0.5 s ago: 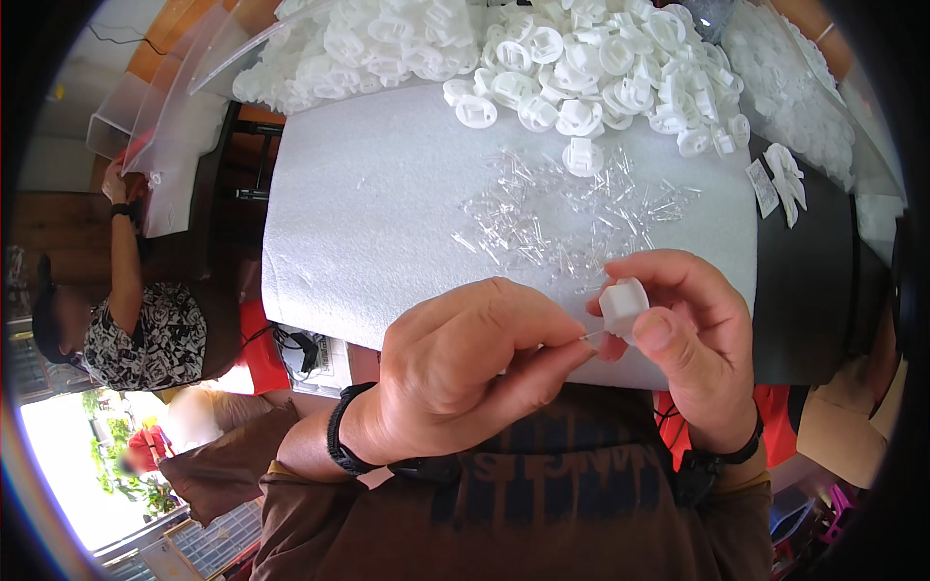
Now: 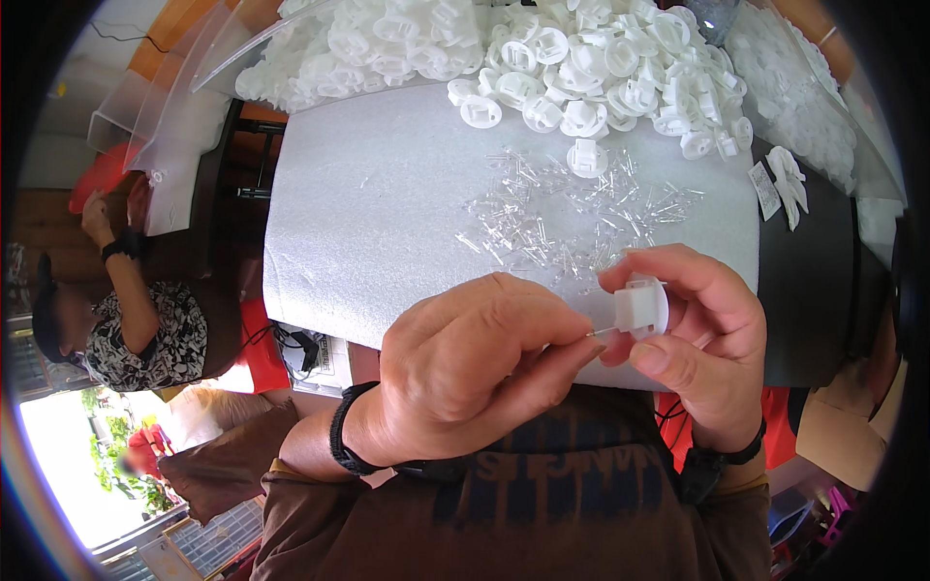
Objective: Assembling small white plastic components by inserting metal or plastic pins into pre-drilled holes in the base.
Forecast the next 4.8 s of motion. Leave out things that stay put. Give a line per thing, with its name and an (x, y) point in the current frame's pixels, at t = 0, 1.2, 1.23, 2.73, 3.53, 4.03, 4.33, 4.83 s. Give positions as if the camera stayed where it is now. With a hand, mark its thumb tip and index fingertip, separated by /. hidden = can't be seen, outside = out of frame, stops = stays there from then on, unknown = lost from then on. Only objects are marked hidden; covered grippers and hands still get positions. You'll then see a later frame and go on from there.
white plastic component: (641, 306) (640, 312) (639, 313) (610, 323) hidden hidden hidden hidden
small clear pin: (603, 331) (625, 334) (623, 334) hidden hidden hidden hidden hidden
left hand: (570, 348)/(572, 326) (603, 353)/(604, 331) (603, 354)/(605, 330) (571, 342)/(581, 322) (532, 332)/(548, 305) (615, 479)/(596, 439) (543, 503)/(515, 462) (505, 506)/(485, 473)
right hand: (641, 353)/(629, 252) (641, 345)/(620, 272) (643, 344)/(622, 270) (593, 367)/(608, 271) unknown

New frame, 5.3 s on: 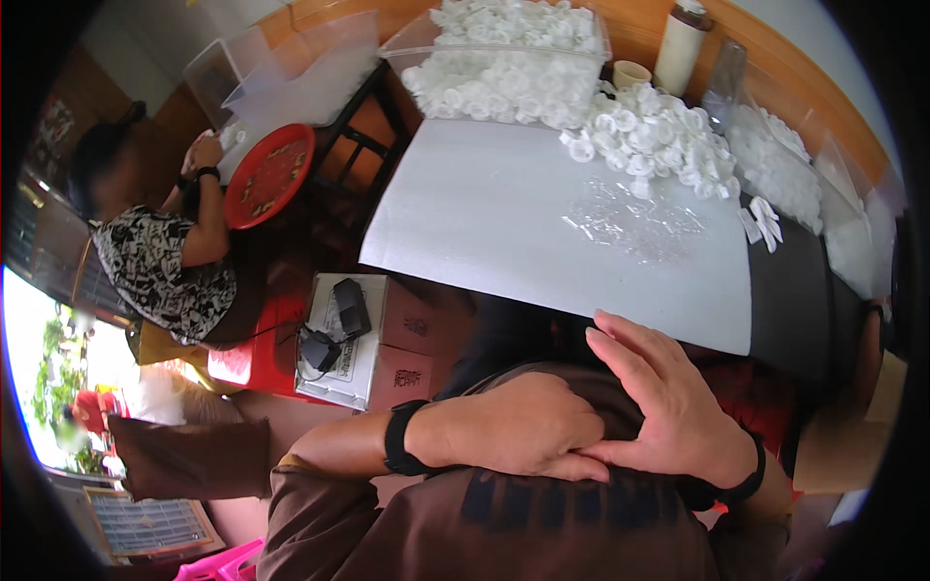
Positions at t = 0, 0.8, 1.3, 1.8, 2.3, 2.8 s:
left hand: (587, 481)/(567, 444) (648, 475)/(609, 437) (575, 254)/(577, 238) (574, 254)/(586, 239) (579, 272)/(600, 256) (631, 283)/(641, 272)
right hand: (590, 441)/(599, 333) (619, 427)/(628, 340) (708, 261)/(707, 237) (654, 186)/(647, 166) (646, 191)/(642, 176) (657, 201)/(660, 183)

